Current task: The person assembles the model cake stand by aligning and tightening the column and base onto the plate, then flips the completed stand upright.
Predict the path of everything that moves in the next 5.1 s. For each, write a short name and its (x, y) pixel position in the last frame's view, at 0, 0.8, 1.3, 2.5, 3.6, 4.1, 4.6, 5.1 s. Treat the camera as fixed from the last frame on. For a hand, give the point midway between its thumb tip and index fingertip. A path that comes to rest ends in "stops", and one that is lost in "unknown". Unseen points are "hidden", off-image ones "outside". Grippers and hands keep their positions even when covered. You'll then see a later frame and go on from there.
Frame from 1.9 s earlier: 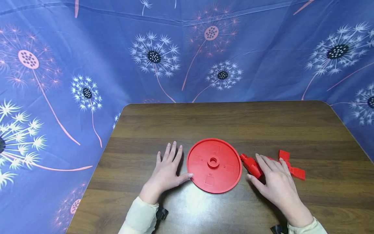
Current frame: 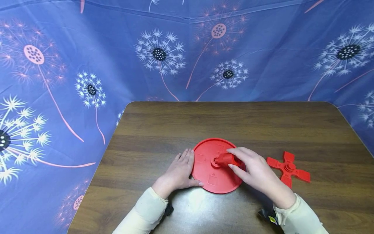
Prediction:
red cylindrical column: (227, 159) (218, 158) stops
right hand: (233, 160) (219, 157) (222, 153) (224, 158) (222, 157) (223, 158) (225, 154) (222, 154)

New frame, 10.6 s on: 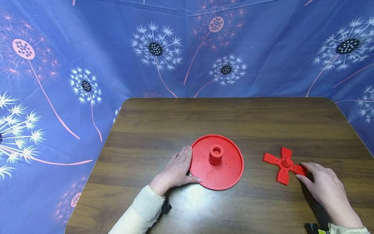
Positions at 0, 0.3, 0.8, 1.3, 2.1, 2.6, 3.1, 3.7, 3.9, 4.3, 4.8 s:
red cross-shaped base: (286, 164) (284, 163) (285, 157) (248, 149) (218, 142) (216, 147) stops
right hand: (306, 172) (306, 172) (299, 157) (260, 141) (214, 142) (206, 152) (206, 153) (239, 141) (240, 143) (241, 152) (233, 164)

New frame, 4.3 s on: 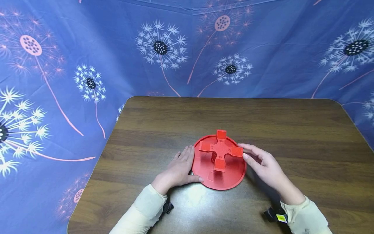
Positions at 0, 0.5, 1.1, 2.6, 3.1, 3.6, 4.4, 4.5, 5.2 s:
right hand: (245, 153) (236, 165) (225, 168) (243, 159) (233, 168) (226, 170) (248, 153) (250, 150) (238, 164)

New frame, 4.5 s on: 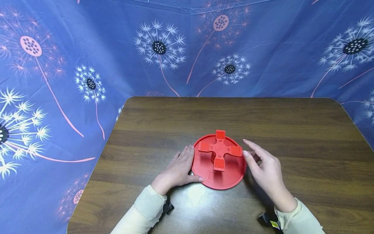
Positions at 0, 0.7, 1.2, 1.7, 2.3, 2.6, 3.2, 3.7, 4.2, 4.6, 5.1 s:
right hand: (248, 150) (237, 164) (226, 169) (224, 169) (249, 153) (246, 155) (238, 164) (238, 166) (238, 167) (238, 168) (247, 157)

